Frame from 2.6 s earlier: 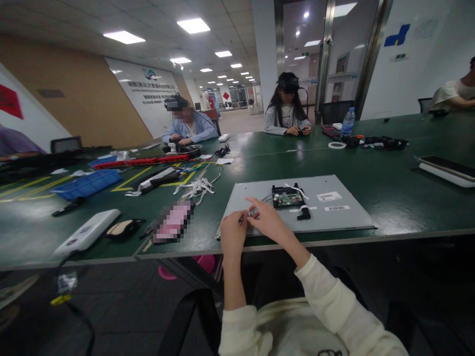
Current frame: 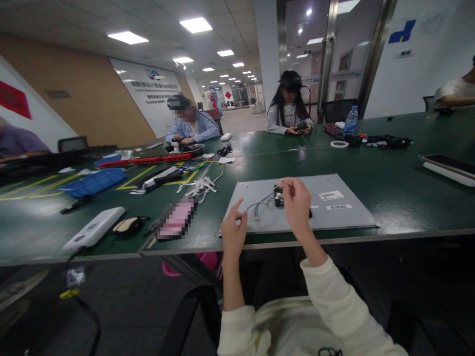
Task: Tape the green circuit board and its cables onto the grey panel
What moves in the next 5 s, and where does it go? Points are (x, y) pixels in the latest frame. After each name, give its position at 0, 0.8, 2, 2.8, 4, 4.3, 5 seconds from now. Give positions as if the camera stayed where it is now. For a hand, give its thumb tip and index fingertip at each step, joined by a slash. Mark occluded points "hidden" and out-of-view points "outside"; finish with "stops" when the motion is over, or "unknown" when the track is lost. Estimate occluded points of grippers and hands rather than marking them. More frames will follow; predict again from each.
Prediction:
long white tape strip: hidden (278, 201) (260, 213) (264, 220) (205, 182) (205, 188) (207, 193)
left hand: (246, 213)/(241, 201) (269, 215)/(269, 204) (257, 215)/(258, 221) (268, 220)/(266, 224) (210, 187)/(211, 183) (210, 196)/(211, 194) (211, 197)/(209, 197)
right hand: (284, 187)/(279, 185) (288, 199)/(283, 198) (296, 200)/(286, 201) (281, 217)/(274, 220) (273, 225)/(266, 229) (272, 230)/(264, 232) (271, 230)/(264, 233)

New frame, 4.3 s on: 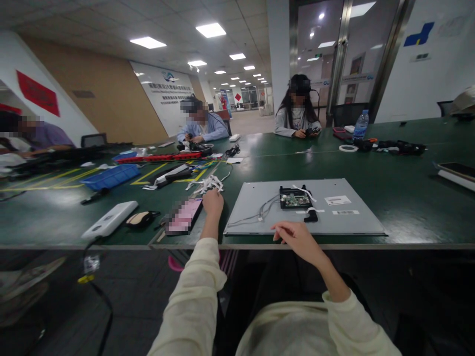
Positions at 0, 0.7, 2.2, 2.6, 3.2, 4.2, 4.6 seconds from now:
long white tape strip: (213, 186) (214, 191) (217, 173) (214, 176) (226, 176) stops
white tape roll: (348, 148) (348, 148) (348, 148) (348, 148) hidden (332, 152) (327, 164)
left hand: (218, 194)/(218, 192) (218, 195)/(217, 195) (217, 175)/(213, 177) (216, 177)/(211, 184) (227, 176)/(221, 184) (224, 177)/(220, 185) (230, 175)/(225, 174)
right hand: (277, 230)/(270, 232) (277, 230)/(269, 233) (342, 152)/(345, 147) (339, 154)/(344, 150) unknown

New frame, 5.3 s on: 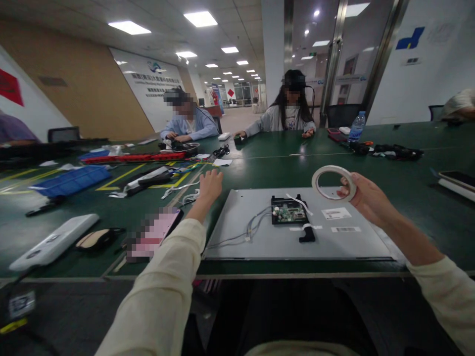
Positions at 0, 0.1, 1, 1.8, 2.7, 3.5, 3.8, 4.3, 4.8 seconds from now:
white tape roll: (333, 184) (332, 187) (337, 269) (334, 317) (340, 325) (350, 324) (347, 317) (325, 293) (320, 290)
left hand: (221, 181)/(223, 175) (226, 176)/(227, 177) (324, 271)/(320, 285) (284, 291)/(297, 316) (296, 297)/(300, 329) (325, 338)/(328, 339) (320, 331)/(323, 332) (301, 284)/(301, 266) (286, 266)/(285, 272)
right hand: (352, 176)/(348, 181) (353, 178)/(347, 184) (357, 260)/(346, 265) (374, 318)/(339, 309) (383, 335)/(339, 312) (384, 313)/(347, 310) (380, 314)/(342, 309) (348, 313)/(329, 306) (330, 315)/(313, 301)

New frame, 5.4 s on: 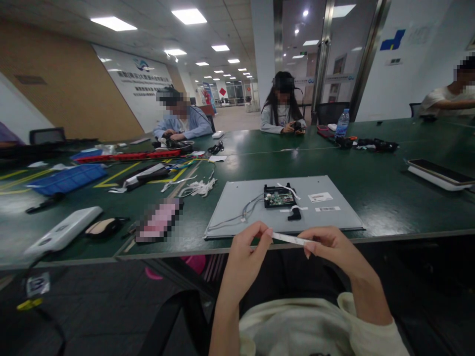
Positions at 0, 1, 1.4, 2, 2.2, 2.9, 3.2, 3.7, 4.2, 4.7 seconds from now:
white tape roll: (292, 239) (299, 230) (304, 217) (304, 216) (300, 218) (291, 220) (288, 223) (281, 227) (280, 229) (295, 219)
left hand: (272, 232)/(270, 246) (263, 246)/(267, 255) (258, 242)/(262, 244) (281, 232)/(268, 208) (264, 222)/(267, 206) (281, 228)/(259, 202) (290, 232)/(264, 207) (278, 227)/(260, 211) (273, 227)/(249, 212) (268, 236)/(268, 217)
right hand: (303, 246)/(295, 248) (305, 236)/(299, 234) (306, 232)/(301, 226) (302, 238)/(297, 230) (301, 236)/(297, 228) (297, 232)/(294, 226) (294, 233)/(290, 228) (288, 236)/(286, 234) (291, 235)/(281, 237) (296, 236)/(287, 227)

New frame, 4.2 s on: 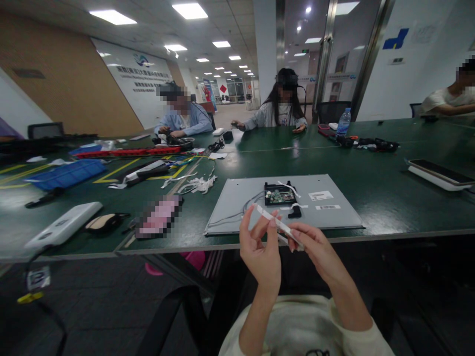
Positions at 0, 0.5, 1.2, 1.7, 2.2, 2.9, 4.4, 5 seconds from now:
white tape roll: (281, 225) (296, 216) (300, 215) (294, 217) (294, 215) (314, 199) (339, 165) (337, 165)
short white tape strip: hidden hidden hidden hidden hidden (231, 242) (254, 217) (266, 240)
left hand: (273, 223)/(249, 208) (269, 232)/(269, 213) (289, 234)/(288, 238) (287, 239)/(288, 245) (290, 237)/(290, 250) (230, 219)/(232, 230) (254, 219)/(258, 217) (277, 235)/(268, 209)
right hand: (292, 232)/(282, 233) (296, 233)/(287, 224) (297, 233)/(287, 224) (298, 237)/(284, 228) (298, 239)/(287, 228) (314, 214)/(307, 203) (327, 170)/(326, 161) (281, 230)/(270, 205)

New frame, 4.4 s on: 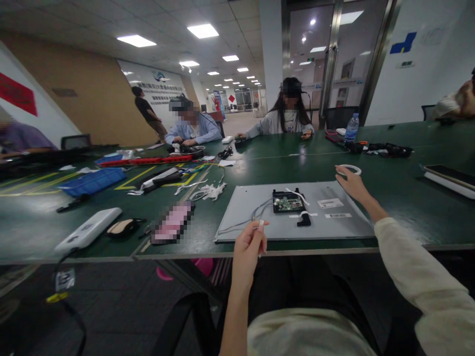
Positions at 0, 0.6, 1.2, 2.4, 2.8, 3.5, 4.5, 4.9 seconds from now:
short white tape strip: (265, 223) (277, 247) (299, 245) (324, 260) (310, 279) (274, 252) (262, 229) (266, 213)
left hand: (265, 226)/(268, 223) (288, 243)/(278, 216) (303, 253)/(304, 230) (324, 271)/(328, 234) (316, 291)/(319, 250) (267, 252)/(273, 261) (254, 208)/(259, 213) (263, 196)/(254, 205)
right hand: (337, 176)/(336, 166) (292, 237)/(280, 212) (375, 216)/(359, 211) (383, 245)/(363, 233) (315, 280)/(323, 297) (283, 250)/(288, 264) (268, 237)/(259, 241) (274, 221)/(267, 222)

